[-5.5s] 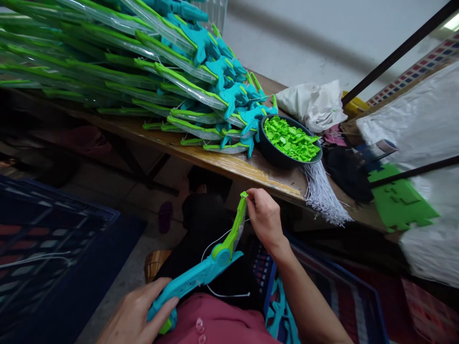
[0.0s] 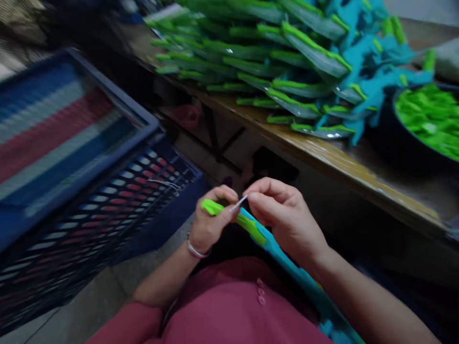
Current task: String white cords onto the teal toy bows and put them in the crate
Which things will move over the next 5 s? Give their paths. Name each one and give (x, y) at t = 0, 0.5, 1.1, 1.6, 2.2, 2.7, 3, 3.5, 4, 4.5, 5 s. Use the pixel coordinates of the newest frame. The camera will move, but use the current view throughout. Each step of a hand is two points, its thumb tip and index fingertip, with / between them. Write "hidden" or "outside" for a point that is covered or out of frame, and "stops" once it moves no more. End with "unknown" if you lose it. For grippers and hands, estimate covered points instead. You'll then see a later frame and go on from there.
teal and green toy bow: (290, 269) (198, 219) (200, 218) (201, 213) (207, 200) (211, 190) (218, 201) (232, 221) (252, 243) (256, 245) (265, 253)
white cord: (240, 203) (204, 223) (204, 222) hidden hidden hidden (213, 182) (250, 212) (267, 221) (271, 226) (279, 238)
left hand: (239, 207)/(235, 205) (228, 224)/(211, 217) (229, 223)/(213, 217) (227, 208)/(219, 212) (239, 204)/(229, 193) (215, 191)/(219, 177) unknown
right hand: (244, 194)/(243, 200) (221, 217)/(214, 225) (215, 217)/(209, 223) (209, 220)/(202, 223) (219, 205)/(205, 197) (228, 187)/(214, 191) (236, 185)/(223, 199) (258, 173)/(251, 187) (242, 181)/(248, 178) (242, 189)/(255, 190) (246, 192)/(256, 193)

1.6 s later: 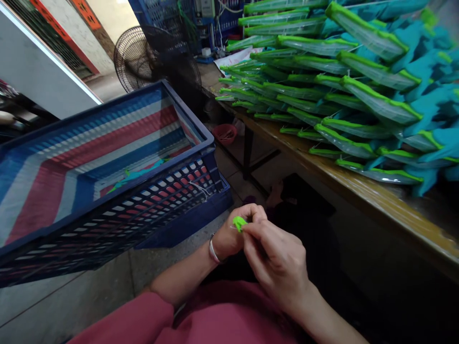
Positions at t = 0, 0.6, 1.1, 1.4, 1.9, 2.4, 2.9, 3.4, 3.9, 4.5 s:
teal and green toy bow: (240, 225) (246, 214) (252, 206) (257, 218) (267, 241) (288, 270) (293, 273) (302, 284) (306, 290) (300, 285)
white cord: hidden hidden hidden (280, 200) (290, 238) (308, 252) (312, 259) (321, 274) (323, 286) (325, 282)
left hand: (267, 226)/(254, 228) (276, 226)/(266, 213) (257, 208)/(260, 196) unknown
right hand: (248, 233)/(242, 234) (258, 221)/(245, 211) (273, 207)/(259, 207) (298, 208)/(286, 216) (308, 202)/(297, 213) (287, 206)/(292, 205) (287, 213)/(298, 217) (292, 217)/(298, 221) (291, 219)/(294, 227) (305, 219)/(302, 229)

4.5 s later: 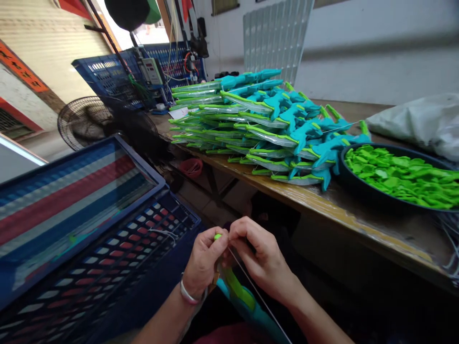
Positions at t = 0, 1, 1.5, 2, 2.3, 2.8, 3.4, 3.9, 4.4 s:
white cord: (258, 291) (250, 286) (254, 296) (259, 295) (261, 299) (259, 294) (257, 295) (258, 292) (260, 296)
left hand: (228, 235)/(226, 249) (230, 238)/(229, 245) (231, 238)/(230, 244) (234, 234)/(230, 244) (233, 234)/(231, 241) (234, 235)/(230, 245) stops
right hand: (234, 238)/(233, 248) (233, 240)/(230, 246) (236, 237)/(233, 244) (241, 232)/(238, 231) (232, 241)/(231, 238) (247, 237)/(244, 241) (248, 239)/(241, 241) (266, 232)/(258, 230) (249, 239)/(245, 239)

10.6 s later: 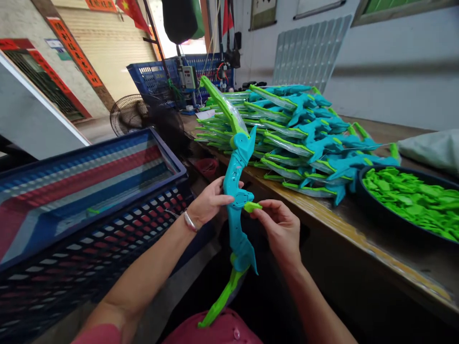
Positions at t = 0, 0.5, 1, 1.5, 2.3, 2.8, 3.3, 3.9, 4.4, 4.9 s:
teal and green toy bow: (235, 198) (231, 210) (231, 226) (232, 232) (199, 216) (169, 200) (141, 234) (150, 252) (148, 250) (157, 240)
small green plastic cap: (252, 206) (239, 218) (238, 233) (237, 239) hidden hidden hidden hidden hidden hidden
small green plastic cap: hidden hidden hidden hidden hidden hidden hidden (162, 244) (159, 244) (167, 235)
left hand: (238, 200)/(238, 182) (236, 215)/(239, 201) (237, 234)/(236, 218) (235, 238)/(233, 225) unknown
right hand: (253, 209)/(259, 205) (243, 223)/(245, 221) (235, 236)/(244, 223) (232, 241)/(238, 238) (379, 171)/(382, 175) unknown

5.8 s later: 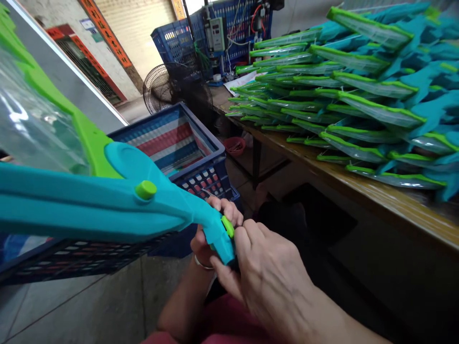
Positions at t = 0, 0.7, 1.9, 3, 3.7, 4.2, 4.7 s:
teal and green toy bow: (217, 231) (233, 224) (270, 216) (295, 224) (331, 235) (302, 237) (276, 239)
small green plastic cap: (228, 226) (242, 220) (266, 223) (305, 227) (331, 238) (298, 237) (267, 237)
left hand: (199, 235)/(217, 213) (219, 223)/(233, 208) (260, 223)/(264, 204) (280, 219)/(286, 198) (332, 229)/(321, 220) unknown
right hand: (211, 255)/(230, 235) (226, 250)/(242, 231) (270, 228)/(282, 235) (306, 221)/(289, 219) outside outside outside

